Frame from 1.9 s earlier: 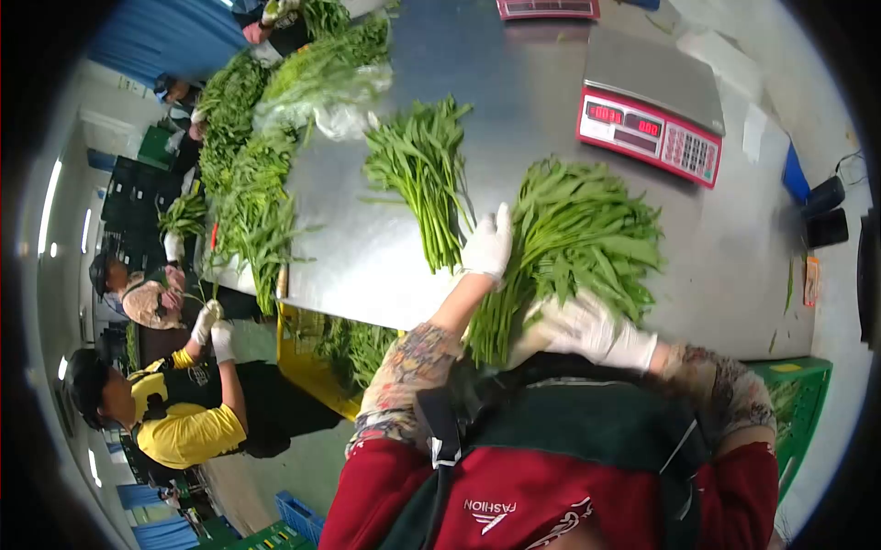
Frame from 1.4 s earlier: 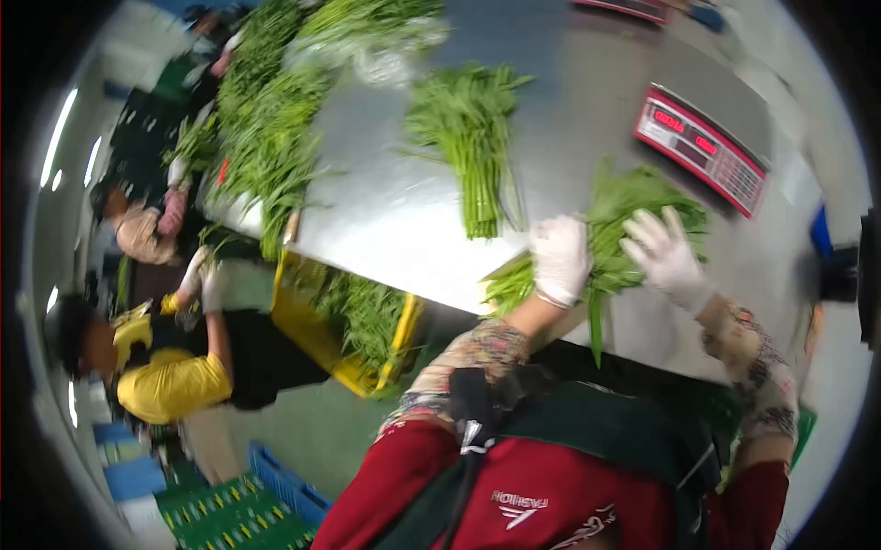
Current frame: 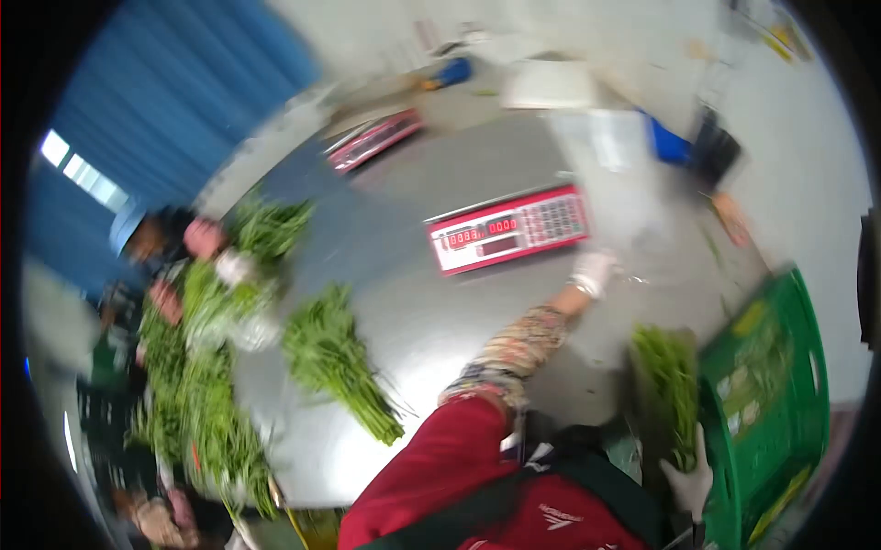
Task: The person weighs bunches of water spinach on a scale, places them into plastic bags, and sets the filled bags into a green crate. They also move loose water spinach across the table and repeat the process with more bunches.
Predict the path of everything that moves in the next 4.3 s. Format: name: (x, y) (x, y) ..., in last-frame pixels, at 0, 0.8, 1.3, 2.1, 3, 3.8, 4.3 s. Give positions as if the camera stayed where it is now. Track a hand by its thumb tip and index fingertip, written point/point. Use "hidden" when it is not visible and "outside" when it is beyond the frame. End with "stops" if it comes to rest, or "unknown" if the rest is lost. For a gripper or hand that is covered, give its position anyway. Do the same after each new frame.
large bunch of water spinach: (669, 392) (645, 364) (646, 370) (654, 378) (677, 382) (658, 319) (520, 397)
clear plastic bag with label: hidden hidden hidden (636, 304) (644, 330) (599, 318) (467, 371)
translucent plastic wrapping sheet: (661, 406) (640, 383) (641, 390) (648, 398) (682, 416) (656, 372) (543, 417)
left hand: (616, 268)/(613, 267) (601, 299)/(593, 297) (602, 312)/(597, 306) (606, 326)/(602, 320) (675, 392)/(673, 390) (591, 406)/(562, 356) (386, 343)/(380, 333)
right hand: (665, 466)/(701, 423) (654, 440)/(681, 396) (649, 437)/(679, 395) (658, 446)/(695, 396) (678, 443)/(700, 408) (656, 425)/(674, 388) (558, 440)/(563, 396)

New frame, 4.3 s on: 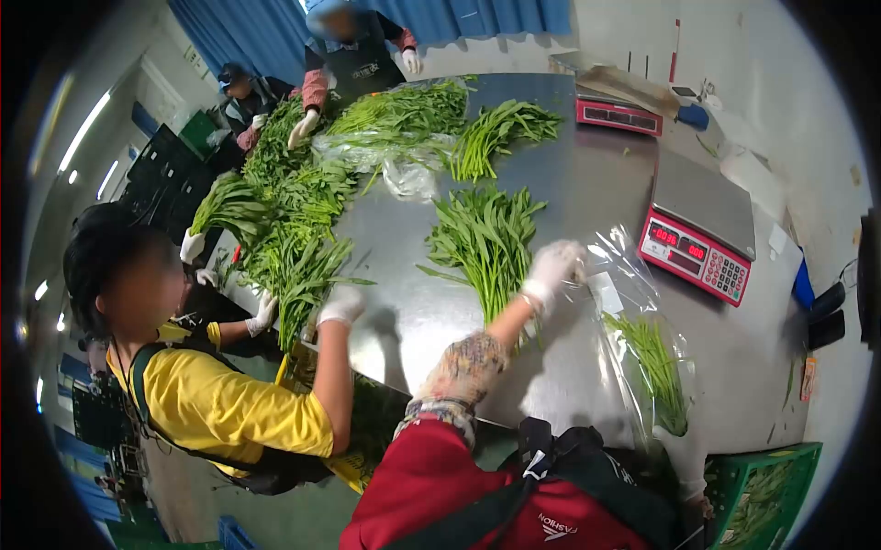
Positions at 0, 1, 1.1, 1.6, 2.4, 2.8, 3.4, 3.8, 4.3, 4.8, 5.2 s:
large bunch of water spinach: (657, 378) (643, 352) (642, 354) (641, 356) (642, 383) (631, 365) (635, 346) (631, 338) (615, 335) (631, 329) (710, 338)
clear plastic bag with label: (637, 330) (625, 322) (625, 323) (628, 326) (633, 364) (636, 366) (638, 352) (633, 344) (614, 341) (633, 336) (704, 348)
translucent plastic wrapping sheet: (661, 406) (638, 353) (638, 355) (648, 371) (659, 423) (656, 416) (660, 404) (652, 397) (624, 378) (647, 375) (717, 392)
leafy bunch of water spinach: (489, 250) (485, 261) (485, 260) (486, 265) stops
left hand: (581, 265)/(576, 255) (533, 237)/(518, 212) (533, 237)/(517, 213) (528, 238)/(505, 216) (629, 374)/(643, 370) (612, 386)/(638, 386) (627, 428)/(671, 385) (668, 417)/(684, 400) (644, 448)/(670, 429) (637, 401)/(663, 393) (688, 395)/(683, 276)
right hand: (660, 431)/(685, 397) (646, 408)/(675, 372) (645, 408)/(673, 374) (647, 409)/(672, 376) (649, 425)/(683, 376) (634, 437)/(642, 398) (672, 426)/(679, 401) (662, 405)/(664, 381) (609, 343)/(610, 311) (697, 434)/(696, 409) (770, 400)/(775, 358)

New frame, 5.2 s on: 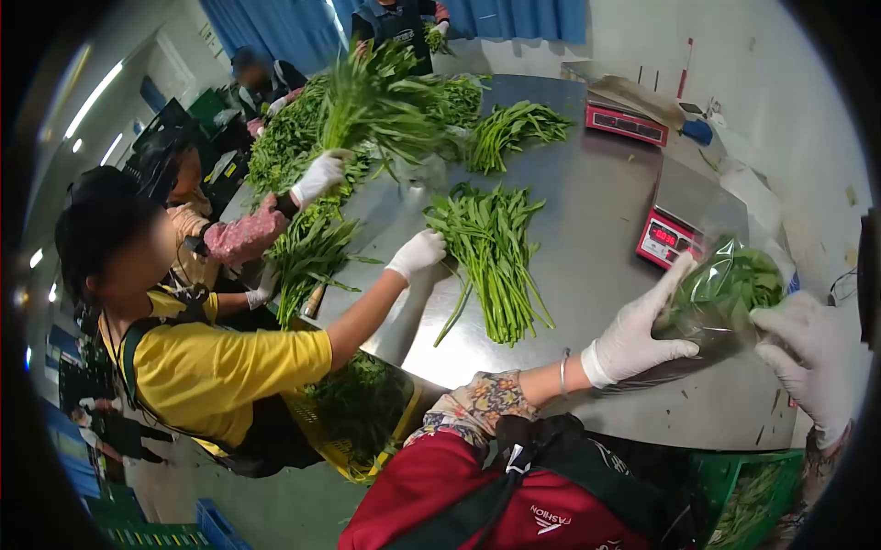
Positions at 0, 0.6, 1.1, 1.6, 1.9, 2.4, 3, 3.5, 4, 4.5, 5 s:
large bunch of water spinach: (709, 316) (700, 343) (706, 352) (628, 306) (617, 325) (617, 325) (617, 325) (617, 325) (608, 340) (702, 366) hidden
clear plastic bag with label: (706, 316) (701, 342) (708, 349) (634, 314) (631, 327) (636, 354) (622, 349) (628, 352) (615, 342) (722, 377) hidden
translucent plastic wrapping sheet: (730, 309) (742, 312) (793, 218) (723, 213) (714, 218) (721, 223) stops
left hand: (693, 360)/(686, 250) (705, 381)/(704, 238) (719, 320)/(727, 271) (613, 370)/(646, 362) (594, 389)/(593, 371) (596, 418)/(596, 430) (575, 421)/(576, 432) (574, 427)/(591, 413) (559, 391)/(547, 372) (690, 397)/(694, 376) (746, 542)/(745, 536)
right hand: (770, 358)/(771, 317) (789, 335)/(789, 326) unknown

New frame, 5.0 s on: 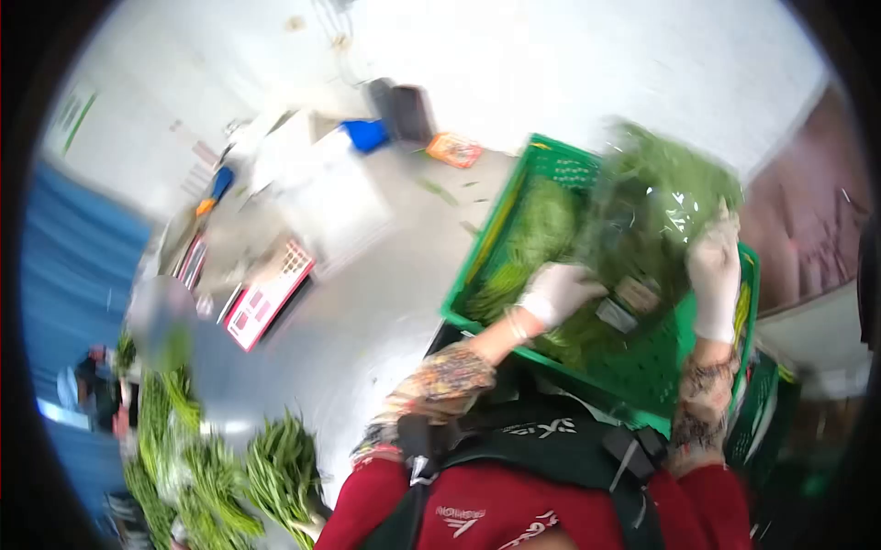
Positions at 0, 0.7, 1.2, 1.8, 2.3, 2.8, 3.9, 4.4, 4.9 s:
leafy bunch of water spinach: (287, 503) (287, 503) (258, 510) (320, 549) outside outside outside outside (287, 527)
left hand: (593, 288)/(586, 283) (301, 531)/(287, 527) outside outside outside outside outside outside (278, 539)/(271, 523)
right hand: (729, 230)/(719, 201) (365, 432)/(359, 431) (310, 539)/(322, 542) (303, 515)/(312, 520) (302, 516)/(313, 519) (310, 505)/(318, 509) (292, 529)/(300, 531) (293, 514)/(301, 517) (267, 494)/(282, 499)

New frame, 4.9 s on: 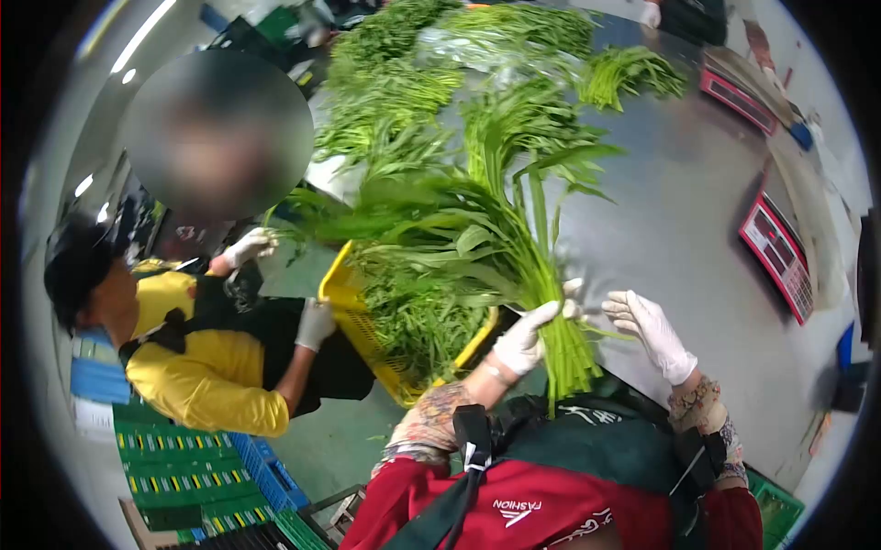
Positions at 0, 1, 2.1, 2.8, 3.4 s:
leafy bunch of water spinach: (502, 254) (653, 282) (581, 223) (550, 230) (584, 284)
small bunch of water spinach: hidden hidden (808, 256) (722, 250) (659, 300)
left hand: (558, 314)/(574, 292) (650, 337)/(658, 334) (547, 280)/(555, 263) (604, 300)/(611, 277) (613, 354)/(613, 341)
right hand: (630, 298)/(608, 304) (658, 360)/(654, 345) (816, 315)/(808, 301) (665, 322)/(659, 312) (630, 370)/(627, 351)

